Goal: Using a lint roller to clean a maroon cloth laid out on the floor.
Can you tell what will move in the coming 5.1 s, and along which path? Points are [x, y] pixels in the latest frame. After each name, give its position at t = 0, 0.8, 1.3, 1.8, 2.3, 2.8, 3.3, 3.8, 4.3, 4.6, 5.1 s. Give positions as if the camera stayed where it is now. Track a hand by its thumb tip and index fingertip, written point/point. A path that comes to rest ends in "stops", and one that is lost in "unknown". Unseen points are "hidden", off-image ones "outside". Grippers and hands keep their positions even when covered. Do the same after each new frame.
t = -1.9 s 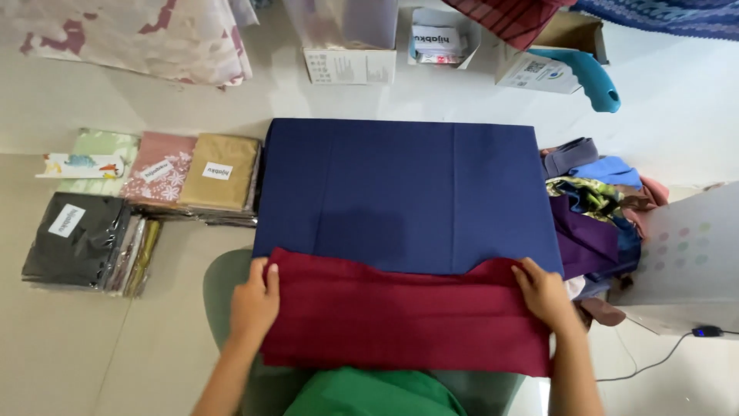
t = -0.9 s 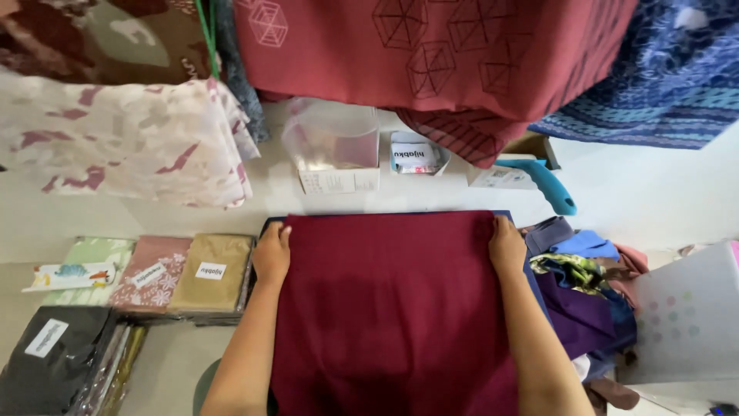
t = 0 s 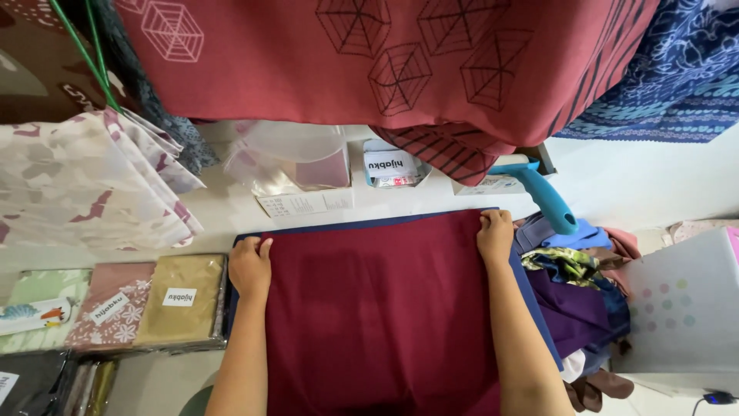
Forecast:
maroon cloth: [381, 324] [377, 319] [378, 333] [376, 331] [383, 327] [382, 329] [394, 340] stops
left hand: [269, 241]/[257, 243] [269, 240]/[257, 241] [273, 247]/[260, 239] [273, 236]/[264, 237] [245, 231]/[242, 232] [267, 241]/[259, 245] [325, 264]/[314, 243] [316, 274]/[299, 249] [295, 313]/[287, 284] [295, 322]/[278, 290] [272, 340]/[258, 310]
right hand: [484, 216]/[483, 214] [477, 211]/[478, 209] [488, 225]/[490, 225] [488, 217]/[491, 219] [521, 206]/[521, 209] [491, 214]/[494, 219] [390, 264]/[394, 237] [478, 266]/[502, 241] [487, 303]/[499, 278] [567, 257]/[554, 246] [549, 198]/[555, 167]

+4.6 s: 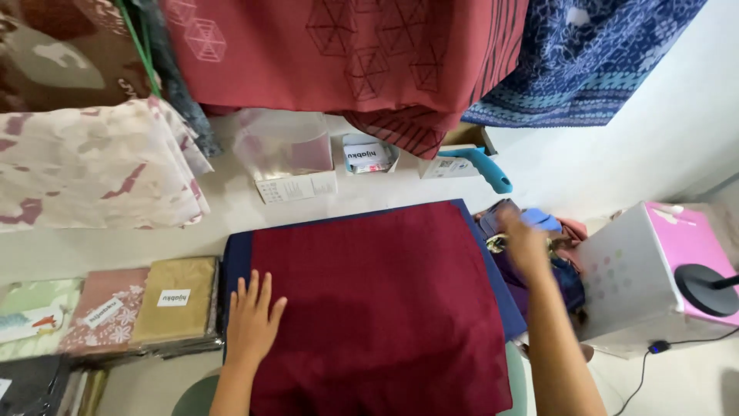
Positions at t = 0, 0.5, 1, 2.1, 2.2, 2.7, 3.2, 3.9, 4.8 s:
blue lint roller: [479, 161] [480, 148] [321, 319] [319, 262] [306, 240] [384, 346] [349, 229] [417, 288] [462, 295]
left hand: [284, 301]/[268, 274] [264, 318]/[250, 294] [228, 332]/[227, 299] [272, 316]/[259, 300] [272, 318]/[259, 301] [275, 317]/[262, 299] [272, 320]/[261, 300] stops
right hand: [514, 224]/[503, 216] [487, 166]/[489, 143] [336, 342]/[331, 318] [325, 279]/[324, 262] [312, 258]/[311, 240] [397, 382]/[396, 348] [351, 249]/[355, 229] [422, 316]/[427, 290] [472, 324]/[472, 297]

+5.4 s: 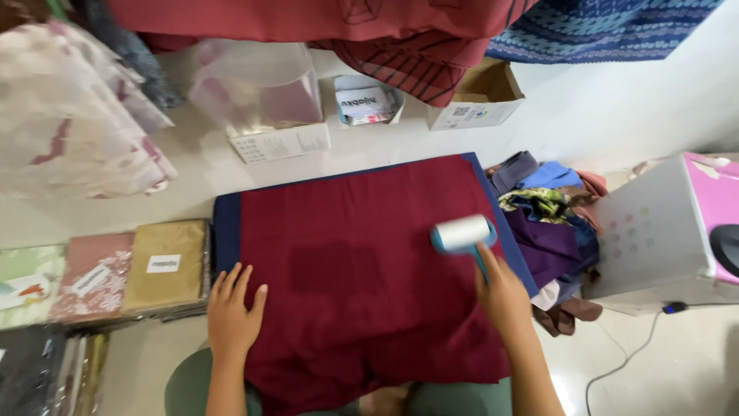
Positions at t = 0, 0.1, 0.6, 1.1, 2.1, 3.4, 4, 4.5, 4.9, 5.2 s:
maroon cloth: [369, 277] [369, 277] [369, 277] [369, 277] [369, 277] [361, 270] [365, 276] [372, 273] [364, 263] [361, 264]
blue lint roller: [468, 240] [486, 283] [467, 175] [505, 269] [490, 92] [492, 98] stops
left hand: [262, 288]/[250, 267] [263, 288]/[249, 267] [262, 287]/[248, 267] [261, 286]/[247, 266] [265, 277]/[249, 259] [253, 215]/[240, 200] [257, 213]/[253, 203] [247, 196]/[241, 196] [222, 185]/[218, 185] [238, 191]/[231, 190]
right hand: [476, 271]/[478, 244] [498, 320]/[500, 286] [472, 196]/[476, 176] [515, 303]/[518, 272] [498, 103]/[497, 87] [461, 155]/[458, 158] [470, 157]/[472, 157] [471, 160]/[472, 162] [472, 145]/[472, 143] [465, 152]/[464, 152]

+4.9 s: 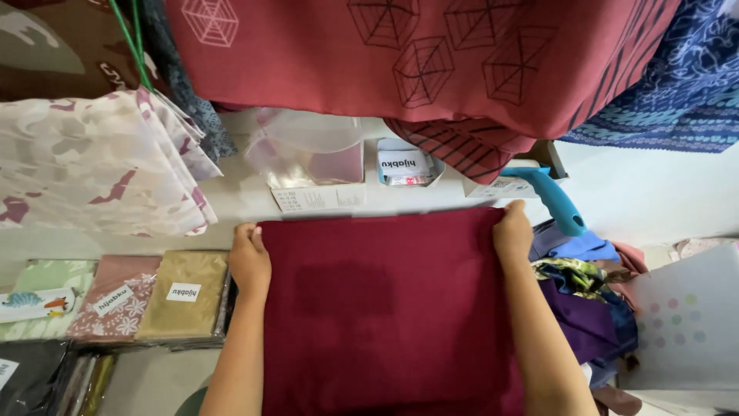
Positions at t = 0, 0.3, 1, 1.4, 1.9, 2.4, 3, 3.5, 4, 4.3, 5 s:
maroon cloth: [387, 324] [383, 323] [386, 334] [386, 334] [386, 334] [403, 331] [400, 355] [399, 334] [395, 321] [393, 322] [380, 328]
left hand: [256, 229]/[252, 229] [270, 235]/[264, 234] [300, 295]/[289, 266] [284, 304]/[272, 275] [216, 393]/[219, 410] outside [230, 374]/[226, 357] [257, 227]/[251, 228] [280, 232]/[273, 231] [276, 229]/[257, 224] [239, 384]/outside
right hand: [510, 213]/[510, 212] [501, 218]/[500, 219] [438, 287]/[444, 261] [493, 330]/[504, 297] [543, 386]/[544, 404] [540, 384]/[556, 399] [589, 350]/[593, 334] [540, 213]/[556, 202] [502, 216]/[511, 217] [505, 213]/[519, 213] [509, 374]/[519, 405]

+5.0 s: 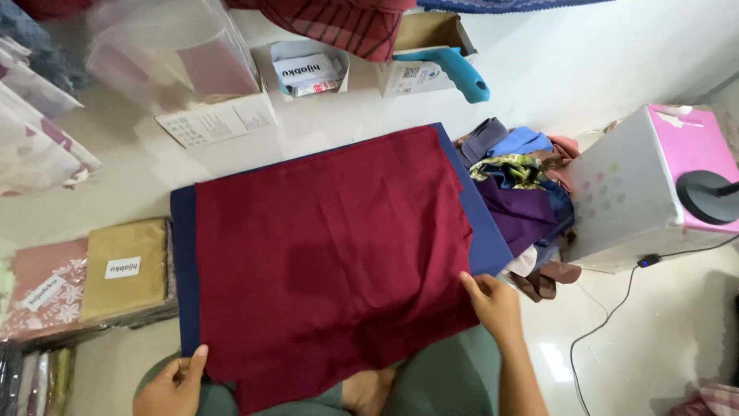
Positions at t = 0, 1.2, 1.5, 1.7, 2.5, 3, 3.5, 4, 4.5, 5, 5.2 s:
maroon cloth: [337, 263] [340, 263] [340, 267] [344, 266] [352, 269] stops
blue lint roller: [448, 64] [448, 64] [448, 64] [448, 64] [448, 64] [433, 50] [335, 298] [220, 271] [332, 279] [263, 218] [353, 288]
left hand: [204, 346]/[202, 381] [206, 350]/[201, 367] [206, 351]/[196, 362] [215, 350]/[197, 360] [258, 295]/[238, 265] [244, 292]/[211, 267] [173, 312]/[182, 281] [178, 309]/[180, 283] [254, 284]/[231, 266] stops
right hand: [462, 275]/[475, 300] [491, 280]/[504, 302] [494, 277]/[495, 282] [499, 277]/[500, 279] [462, 233]/[468, 209] [448, 60]/[444, 31] [370, 314]/[355, 289] [251, 283]/[234, 265] [357, 299]/[342, 278] [281, 239]/[274, 216] [378, 316]/[369, 293]

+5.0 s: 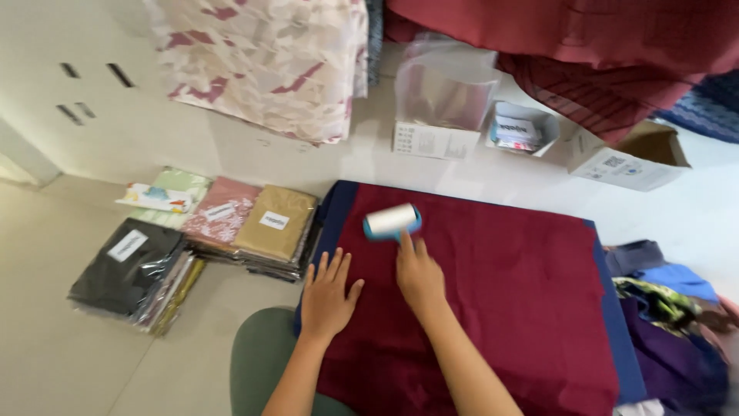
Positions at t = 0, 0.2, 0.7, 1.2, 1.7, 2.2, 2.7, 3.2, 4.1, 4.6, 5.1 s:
blue lint roller: [396, 229] [445, 329] [451, 220] [483, 345] [501, 225] [549, 379] [550, 225] [587, 390] [599, 218] [671, 157] [668, 188]
right hand: [402, 252]/[405, 231] [458, 368]/[462, 340] [449, 244]/[459, 223] [490, 391]/[500, 363] [499, 250]/[508, 231] outside/[574, 391] [553, 247]/[560, 230] outside/[610, 402] [614, 246]/[618, 224] [704, 199]/[699, 172] [708, 191]/[682, 175]

